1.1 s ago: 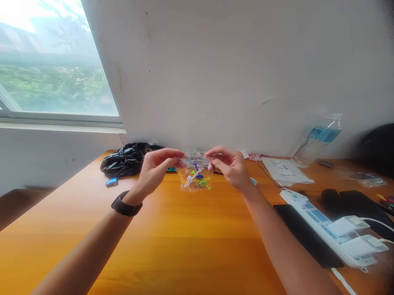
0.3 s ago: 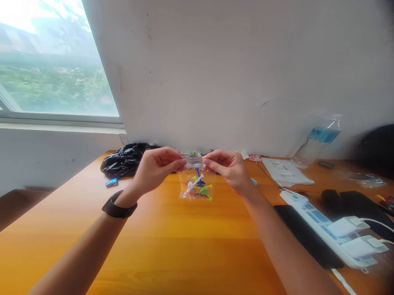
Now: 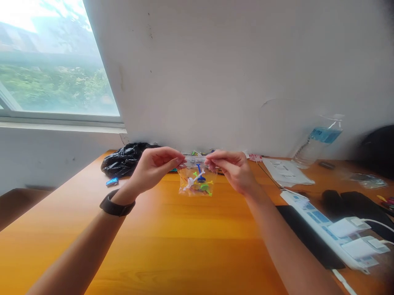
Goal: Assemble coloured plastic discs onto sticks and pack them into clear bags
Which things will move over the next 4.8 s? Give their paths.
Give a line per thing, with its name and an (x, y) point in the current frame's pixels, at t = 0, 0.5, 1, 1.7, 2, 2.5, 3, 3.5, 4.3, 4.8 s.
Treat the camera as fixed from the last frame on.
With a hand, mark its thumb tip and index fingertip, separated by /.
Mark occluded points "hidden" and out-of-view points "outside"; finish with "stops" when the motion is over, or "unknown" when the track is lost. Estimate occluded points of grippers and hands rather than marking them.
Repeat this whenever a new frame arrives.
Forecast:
small clear bag of coloured discs on sticks: (196, 177) (194, 184) (194, 178) (193, 191) (201, 193) (198, 202) (194, 159) stops
black smartphone with white charging cable: (307, 235) (307, 235) (307, 235) (307, 235) (307, 235) (307, 235) (307, 235) (303, 230) (291, 224) (283, 219)
left hand: (183, 161)/(184, 160) (192, 167)/(191, 161) (181, 159)/(181, 159) (192, 175)/(183, 180) (183, 171)/(179, 178) (184, 175)/(181, 185) (185, 178)/(180, 187) stops
right hand: (212, 160)/(208, 160) (199, 168)/(199, 172) (213, 159)/(206, 158) (198, 176)/(200, 183) (201, 182)/(204, 184) (200, 183)/(197, 183) (253, 205)/(249, 199) (294, 230)/(304, 234) unknown

